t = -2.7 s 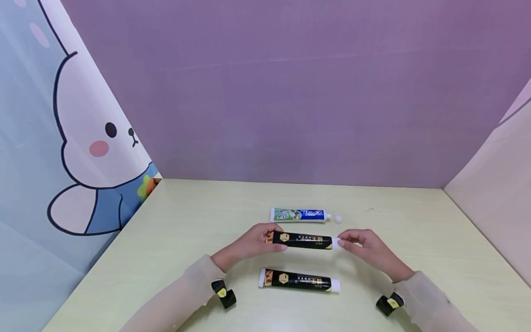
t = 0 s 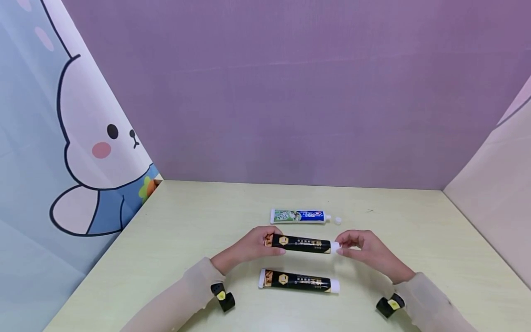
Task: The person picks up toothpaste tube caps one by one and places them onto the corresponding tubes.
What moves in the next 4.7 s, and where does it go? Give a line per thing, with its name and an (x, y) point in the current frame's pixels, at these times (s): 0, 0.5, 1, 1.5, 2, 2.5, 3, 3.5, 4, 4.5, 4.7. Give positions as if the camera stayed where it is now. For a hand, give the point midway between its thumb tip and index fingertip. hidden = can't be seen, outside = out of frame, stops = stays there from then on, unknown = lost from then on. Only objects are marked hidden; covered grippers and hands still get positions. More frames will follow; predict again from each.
right hand: (335, 248) (333, 248) (333, 247) (333, 247) (335, 246) (335, 246) (335, 245) (334, 243) (338, 241) (341, 234) (341, 230)

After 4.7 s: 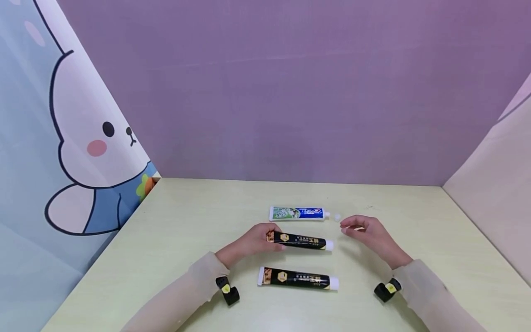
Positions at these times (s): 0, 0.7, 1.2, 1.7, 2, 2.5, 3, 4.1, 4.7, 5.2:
left hand: (282, 244) (281, 244) (280, 245) (280, 247) (281, 247) (282, 247) (283, 247) (282, 243) (278, 228) (277, 217)
right hand: (341, 228) (342, 218) (341, 215) (338, 215) (336, 214) (335, 218) (334, 219) (334, 221) stops

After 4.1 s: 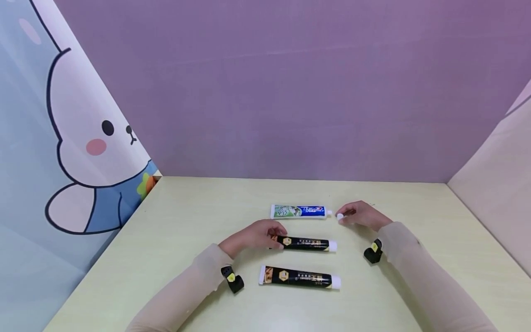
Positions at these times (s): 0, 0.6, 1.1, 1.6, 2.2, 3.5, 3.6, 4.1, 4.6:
left hand: (283, 242) (280, 227) (278, 216) (281, 210) (283, 212) (281, 219) stops

